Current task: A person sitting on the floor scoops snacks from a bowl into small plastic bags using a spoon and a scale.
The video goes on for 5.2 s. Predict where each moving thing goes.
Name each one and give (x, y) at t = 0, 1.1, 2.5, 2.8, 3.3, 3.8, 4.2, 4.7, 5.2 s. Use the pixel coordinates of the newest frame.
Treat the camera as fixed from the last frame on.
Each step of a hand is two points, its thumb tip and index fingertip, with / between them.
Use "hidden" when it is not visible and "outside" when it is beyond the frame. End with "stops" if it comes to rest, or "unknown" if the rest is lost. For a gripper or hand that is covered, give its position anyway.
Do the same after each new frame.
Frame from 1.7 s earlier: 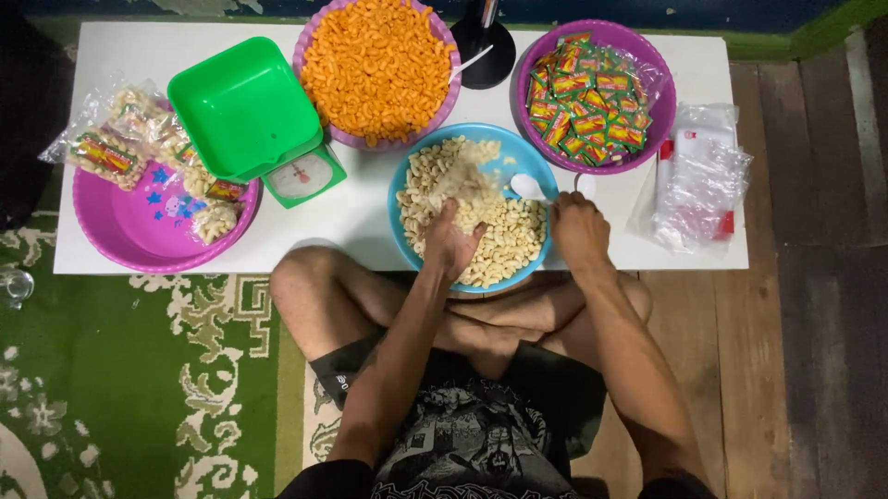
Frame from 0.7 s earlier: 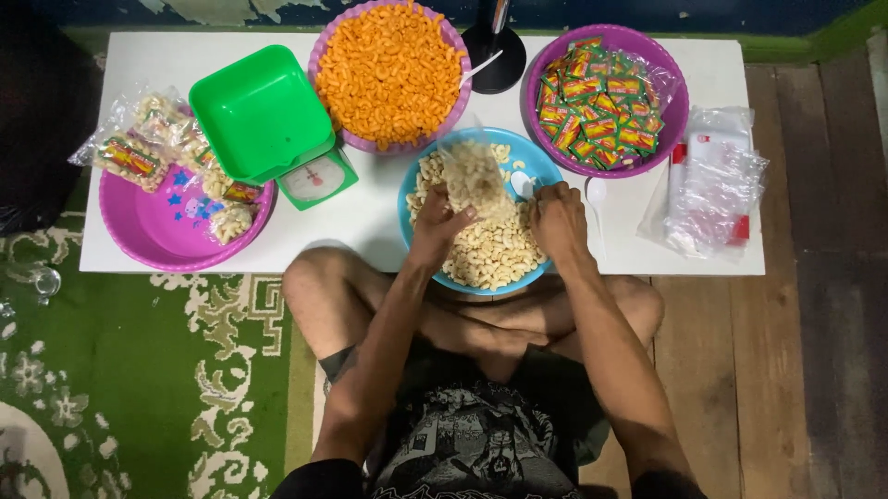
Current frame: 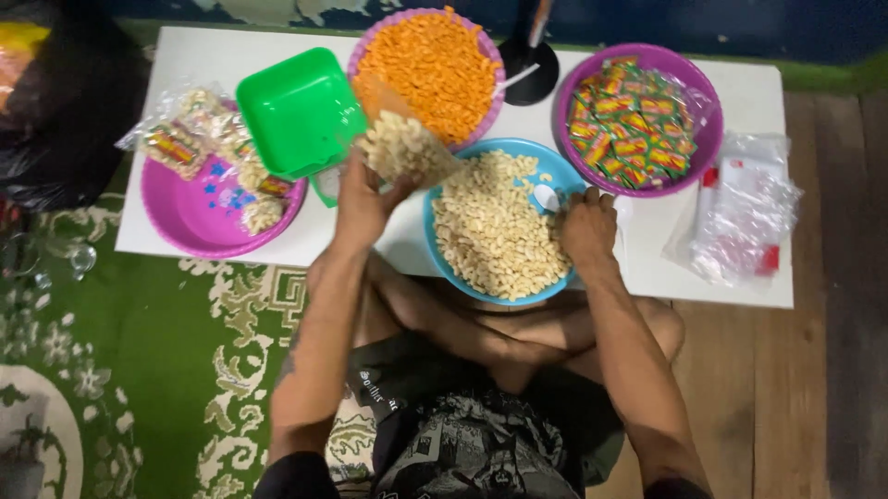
clear plastic bag of pale snacks: (402, 146) (309, 109) (321, 101) stops
white plastic spoon: (551, 201) (531, 208) (543, 204) (550, 202) (565, 188) (560, 192) (563, 198) (533, 171) (389, 121)
left hand: (422, 182)/(388, 132) (267, 85)/(267, 74) (255, 77)/(237, 40) (391, 180)/(394, 167) (476, 276)/(483, 266) (484, 264)/(496, 251) (491, 210)/(494, 201) (449, 169)/(453, 156) (276, 73)/(266, 48)
right hand: (561, 214)/(575, 203) (305, 76)/(303, 76) (559, 231)/(566, 223) (563, 228)/(568, 226) (587, 205)/(591, 199) (583, 209)/(583, 207) (582, 218)/(581, 213) (562, 189)/(566, 184) (459, 129)/(458, 123)

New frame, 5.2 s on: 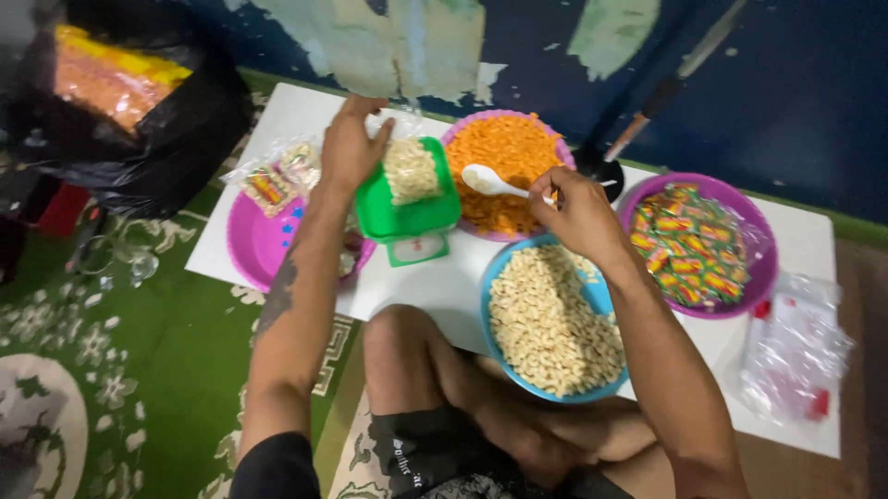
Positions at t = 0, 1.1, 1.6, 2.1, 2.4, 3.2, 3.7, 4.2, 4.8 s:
clear plastic bag of pale snacks: (409, 168) (415, 166) (410, 166) (406, 159) (401, 158) (401, 150) (400, 156) (509, 203) (615, 317)
white plastic spoon: (495, 184) (415, 125) (427, 114) (467, 120) (565, 261) hidden hidden hidden (703, 282)
left hand: (387, 126)/(384, 105) (403, 155)/(409, 146) (398, 151)/(402, 141) (383, 126)/(385, 120) (384, 117)/(381, 93) (373, 127)/(374, 101) (377, 134)/(383, 129) (482, 180)/(488, 168) (583, 323)/(585, 300)
right hand: (538, 200)/(538, 195) (448, 101)/(442, 91) (470, 104)/(470, 95) (516, 131)/(523, 128) (589, 275)/(598, 279) (429, 131)/(420, 99) (421, 135)/(420, 124) (550, 211)/(561, 200) (647, 342)/(657, 344)

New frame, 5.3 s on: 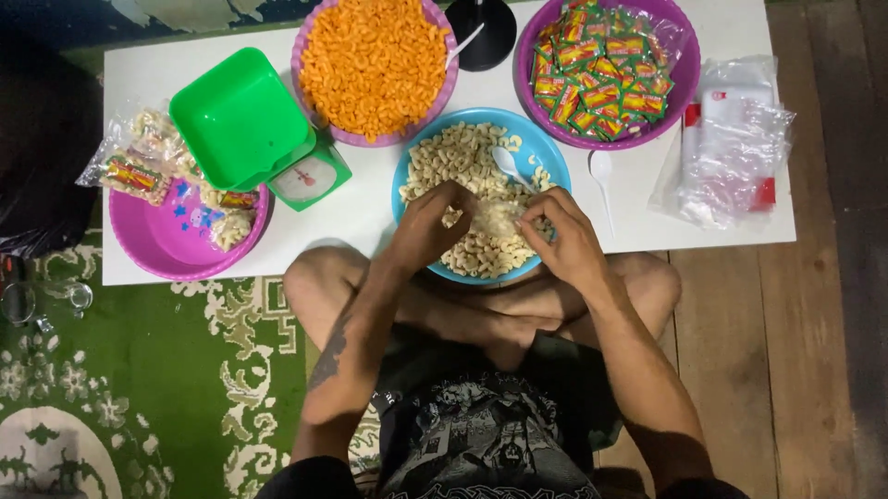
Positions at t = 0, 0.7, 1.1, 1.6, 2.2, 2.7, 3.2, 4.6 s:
clear plastic bag of pale snacks: (497, 219) (495, 217) (482, 216) (489, 210) (486, 212) (486, 208) (489, 190) (497, 168)
left hand: (468, 210)/(470, 202) (477, 211)/(477, 207) (478, 232)/(464, 171) (478, 230)/(472, 190) (473, 229)/(475, 187) (478, 227)/(468, 174) (486, 211)/(474, 203) (475, 177)/(475, 172)
right hand: (521, 221)/(526, 221) (519, 219)/(518, 216) (506, 227)/(508, 224) (499, 235)/(525, 179) (497, 230)/(503, 203) (500, 222)/(510, 196) (508, 214)/(504, 197) (519, 191)/(519, 187)

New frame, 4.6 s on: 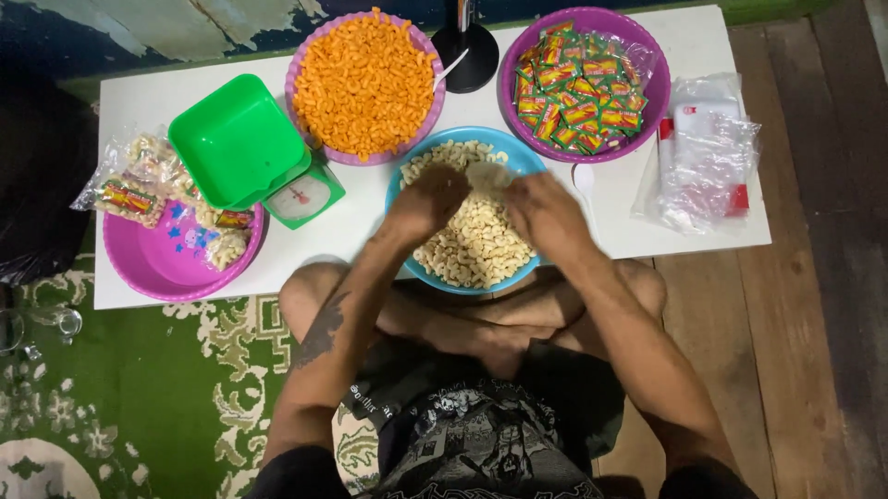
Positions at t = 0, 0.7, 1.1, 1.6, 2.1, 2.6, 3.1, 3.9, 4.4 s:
clear plastic bag of pale snacks: (486, 183) (516, 206) stops
green, red and yellow sachet: hidden hidden hidden (579, 105) (558, 150) (512, 187) (504, 200) (493, 234) (518, 244)
left hand: (465, 192)/(465, 187) (510, 178)/(514, 166) (562, 124)/(558, 109) (573, 106)/(564, 107) (532, 140)/(537, 150) (464, 177)/(495, 182) (498, 209)/(495, 196) (475, 221)/(495, 236) (472, 221)/(472, 213)
right hand: (507, 204)/(507, 200) (554, 188)/(557, 186) (582, 127)/(582, 120) (597, 99)/(602, 89) (589, 140)/(586, 148) (543, 188)/(539, 182) (543, 187)/(531, 165) (497, 243)/(496, 228) (512, 238)/(517, 243)

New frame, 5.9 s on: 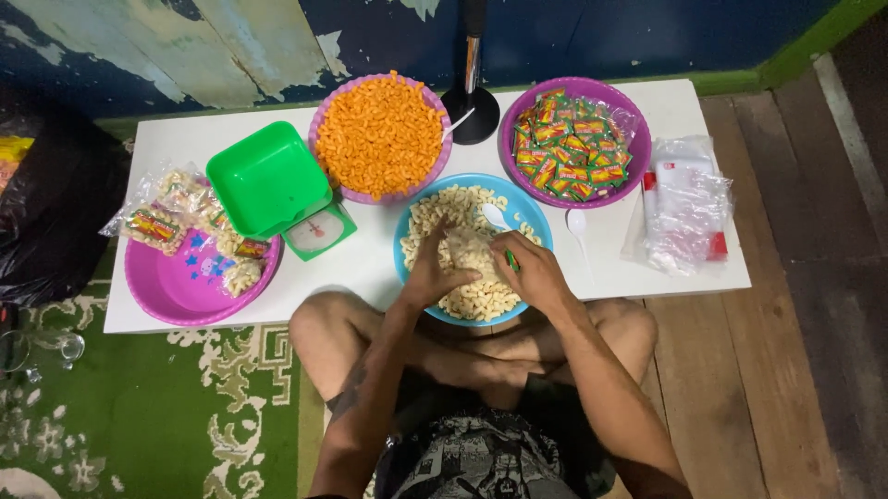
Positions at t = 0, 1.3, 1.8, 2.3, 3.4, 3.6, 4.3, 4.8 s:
clear plastic bag of pale snacks: (470, 252) (472, 234) (482, 252) (493, 253) (482, 269) (481, 264) (484, 266) (489, 266)
green, red and yellow sachet: (511, 259) (538, 237) (500, 212) (498, 221) (483, 265) (484, 260) (487, 269) (491, 266)
left hand: (485, 268)/(441, 212) (485, 266)/(465, 228) (488, 278)/(482, 242) (492, 264)/(473, 240) (469, 248)/(479, 235) (478, 248)/(467, 216) (479, 247)/(481, 249) (473, 252)/(484, 244)
right hand: (495, 249)/(494, 254) (537, 246)/(520, 233) (504, 191)/(509, 180) (512, 202)/(511, 196) (487, 252)/(482, 236) (489, 243)/(481, 231) (488, 262)/(494, 260) (502, 258)/(505, 253)

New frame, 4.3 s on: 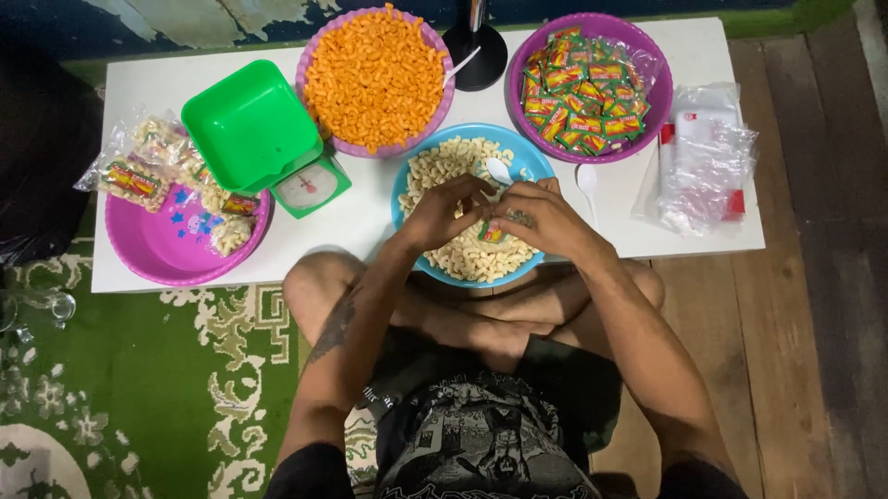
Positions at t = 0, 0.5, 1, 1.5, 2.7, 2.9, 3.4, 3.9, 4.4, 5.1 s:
left hand: (485, 208)/(486, 209) (478, 213)/(490, 204) (478, 224)/(484, 216) (479, 227)/(474, 219) (482, 228)/(485, 218) (483, 229)/(487, 219) (474, 226)/(479, 214) (481, 220)/(487, 202) (473, 205)/(473, 199) (474, 207)/(475, 203)
right hand: (494, 224)/(500, 221) (509, 220)/(512, 215) (516, 228)/(525, 225) (519, 230)/(527, 227) (490, 234)/(497, 233) (493, 235)/(497, 235) (511, 224)/(517, 219) (519, 220)/(523, 208) (513, 211)/(515, 209) (516, 213)/(515, 210)

